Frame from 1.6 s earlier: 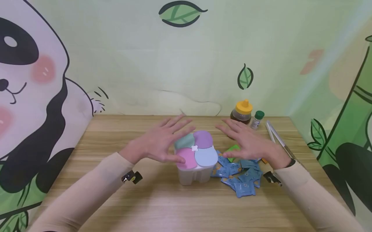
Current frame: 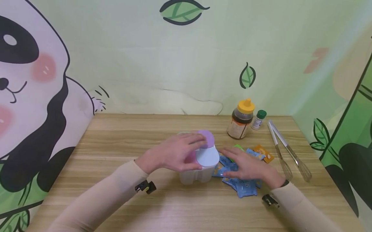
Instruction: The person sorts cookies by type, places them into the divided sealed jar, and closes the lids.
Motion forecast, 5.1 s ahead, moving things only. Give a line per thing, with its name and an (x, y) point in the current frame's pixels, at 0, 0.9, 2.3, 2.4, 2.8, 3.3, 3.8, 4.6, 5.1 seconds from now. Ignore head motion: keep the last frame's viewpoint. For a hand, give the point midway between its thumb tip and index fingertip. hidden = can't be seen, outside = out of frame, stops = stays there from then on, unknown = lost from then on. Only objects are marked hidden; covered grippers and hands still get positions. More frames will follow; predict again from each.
light blue flip lid of the divided jar: (208, 156) (208, 156) (208, 150) (207, 150) (204, 146) (200, 142) stops
left hand: (201, 153) (200, 154) (197, 153) (197, 152) (198, 147) (198, 142) stops
right hand: (215, 158) (215, 163) (217, 168) stops

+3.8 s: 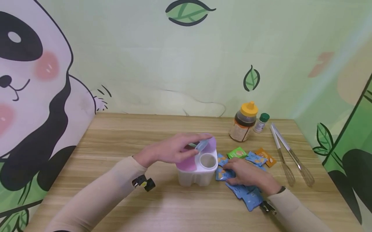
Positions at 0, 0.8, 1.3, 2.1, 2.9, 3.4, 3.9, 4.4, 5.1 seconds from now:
blue cookie packet: (223, 174) (224, 174) (225, 174) (228, 170) (229, 164) (231, 162) (233, 161) (233, 160) (229, 161)
right hand: (220, 170) (220, 170) (221, 169) (222, 167) (225, 161) (227, 159) (229, 157) (229, 157) (224, 158)

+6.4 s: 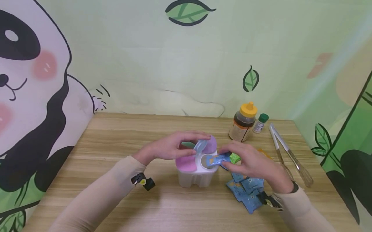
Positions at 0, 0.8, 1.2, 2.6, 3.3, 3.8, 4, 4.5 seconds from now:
blue cookie packet: (217, 159) (213, 159) (214, 160) (215, 162) (209, 162) (208, 163) (208, 164) hidden
right hand: (216, 156) (212, 157) (210, 157) (208, 161) (206, 159) (208, 159) stops

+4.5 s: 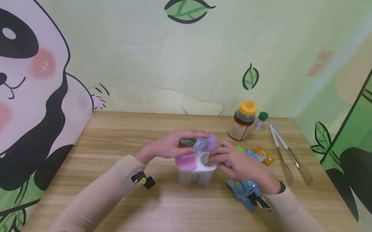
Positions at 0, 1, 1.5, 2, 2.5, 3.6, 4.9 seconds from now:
right hand: (209, 159) (220, 143) (218, 147) (217, 150) (216, 152) (213, 153) (211, 156)

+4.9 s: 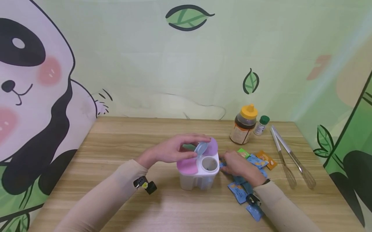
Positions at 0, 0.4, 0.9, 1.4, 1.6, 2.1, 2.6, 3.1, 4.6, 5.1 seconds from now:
blue cookie packet: (222, 165) (223, 165) (224, 162) (223, 157) (224, 157) (224, 158) (227, 157) (226, 155) (212, 160) (211, 162)
right hand: (213, 160) (213, 161) (214, 157) (217, 154) (218, 154) (219, 155) (222, 154) (222, 153) (210, 157) (209, 160)

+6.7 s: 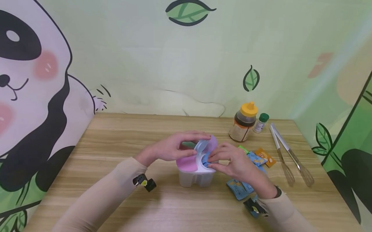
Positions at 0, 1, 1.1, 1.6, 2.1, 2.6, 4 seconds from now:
right hand: (205, 161) (205, 169) (205, 169) (210, 161) (217, 157) (221, 158) (230, 168)

